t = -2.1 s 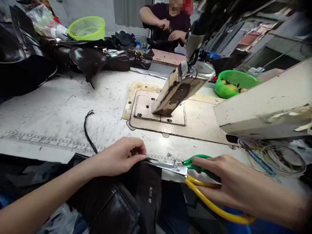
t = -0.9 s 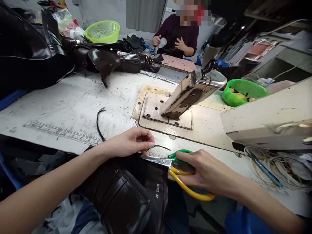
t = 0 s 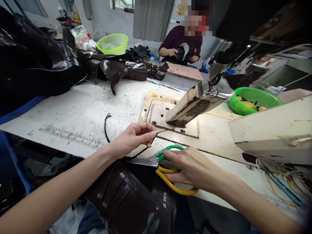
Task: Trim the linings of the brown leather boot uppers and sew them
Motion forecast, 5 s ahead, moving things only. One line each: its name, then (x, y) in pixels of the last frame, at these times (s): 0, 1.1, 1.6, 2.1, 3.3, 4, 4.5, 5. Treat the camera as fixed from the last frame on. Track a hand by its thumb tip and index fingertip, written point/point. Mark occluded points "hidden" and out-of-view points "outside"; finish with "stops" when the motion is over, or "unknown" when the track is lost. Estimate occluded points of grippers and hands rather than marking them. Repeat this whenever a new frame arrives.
scissors with green and yellow handles: (159, 164) hidden hidden hidden (190, 196) (181, 179) (174, 172) (158, 168)
brown leather boot upper with buckle: (119, 71) (119, 71) (143, 121) (147, 144) (153, 136) (162, 140) (171, 143) (150, 137)
left hand: (160, 133)/(155, 136) (102, 92)/(102, 91) (166, 169)/(186, 158) (157, 154)/(157, 141) (158, 156)/(162, 159) (177, 153)/(167, 156) (183, 154)/(176, 155) (145, 166)/(143, 164)

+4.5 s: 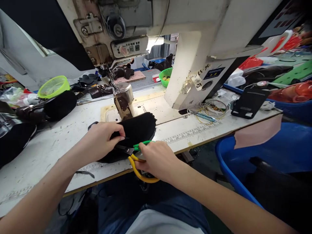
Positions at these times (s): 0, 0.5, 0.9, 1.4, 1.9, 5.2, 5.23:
scissors with green and yellow handles: (133, 153) (127, 158) (144, 148) (137, 146) (140, 153) (152, 165) (152, 165)
brown leather boot upper with buckle: (124, 135) (111, 139) (111, 138) (113, 136) (111, 136) hidden hidden
left hand: (122, 137)/(122, 141) (107, 162)/(109, 162) (105, 158)/(111, 154) (105, 150)/(108, 155) (104, 152)/(107, 157) unknown
right hand: (137, 159)/(145, 156) (128, 160)/(135, 154) (150, 150)/(155, 145) (147, 149)/(145, 140) (145, 157)/(152, 153) (164, 163)/(163, 164) (164, 163)/(163, 165)

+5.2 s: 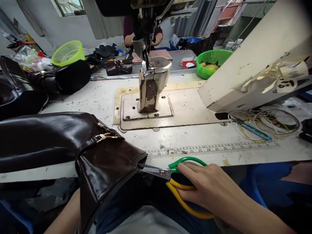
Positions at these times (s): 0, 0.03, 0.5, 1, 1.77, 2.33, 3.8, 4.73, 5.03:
scissors with green and yellow handles: (171, 175) (171, 175) (164, 179) (153, 175) (140, 179) (137, 167) (167, 167) (130, 147) (133, 145)
brown leather boot upper with buckle: hidden hidden hidden hidden (75, 157) (76, 134) (123, 134) (113, 197) (124, 186)
right hand: (187, 178)/(187, 181) (186, 177)/(187, 181) (174, 185)/(179, 186) (162, 184)/(166, 178) (135, 178)/(138, 175) (142, 172)/(149, 169) (172, 180)/(176, 182) (135, 160)/(142, 155) (142, 159)/(143, 154)

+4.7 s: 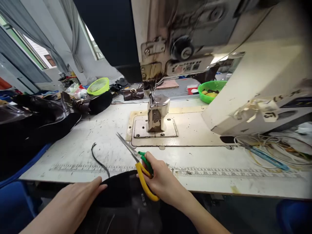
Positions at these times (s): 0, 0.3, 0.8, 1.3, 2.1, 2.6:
scissors with green and yellow handles: (138, 161) (141, 161) (182, 175) (177, 172) (167, 171) (164, 173)
brown leather boot upper with buckle: (122, 205) (131, 198) (133, 192) (130, 189) (121, 201) (115, 214)
left hand: (104, 184)/(101, 187) (120, 172)/(127, 172) (137, 171)/(142, 172) (136, 167)/(138, 172) (137, 166)/(137, 170) (137, 165)/(136, 168)
right hand: (142, 173)/(148, 169) (148, 176)/(149, 169) (188, 179)/(188, 174) (179, 176)/(187, 171) (170, 178)/(180, 174) (168, 179)/(177, 176)

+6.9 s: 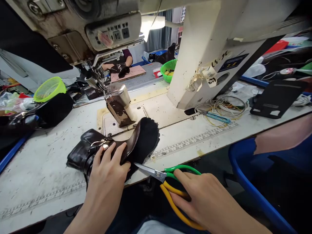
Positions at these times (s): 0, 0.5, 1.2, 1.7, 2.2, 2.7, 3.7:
scissors with green and yellow handles: (164, 177) (156, 173) (136, 168) (124, 168) (140, 157) (138, 155) (132, 165)
brown leather boot upper with buckle: (115, 148) (115, 147) (115, 149) (108, 148) (104, 144) (106, 144) (105, 147)
left hand: (124, 166)/(127, 166) (119, 162)/(125, 164) (116, 154)/(116, 157) (109, 163)/(111, 163) (102, 165)/(102, 164) (97, 166)/(103, 160) (96, 168)/(98, 170)
right hand: (173, 188)/(179, 188) (168, 181)/(170, 178) (143, 178)/(151, 173) (128, 172)/(133, 169) (149, 159)/(153, 157) (146, 157)/(150, 152) (141, 164)/(145, 164)

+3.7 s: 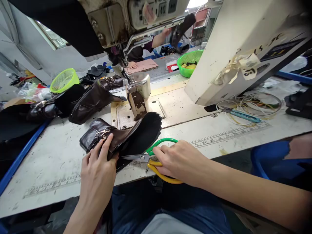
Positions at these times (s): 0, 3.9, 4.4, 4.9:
scissors with green and yellow handles: (149, 159) (158, 176) (142, 180) (139, 170)
brown leather boot upper with buckle: (121, 139) hidden (86, 166) hidden
right hand: (158, 159)/(163, 159) (171, 180)/(170, 175) (138, 184)/(142, 181) (142, 174)/(150, 169)

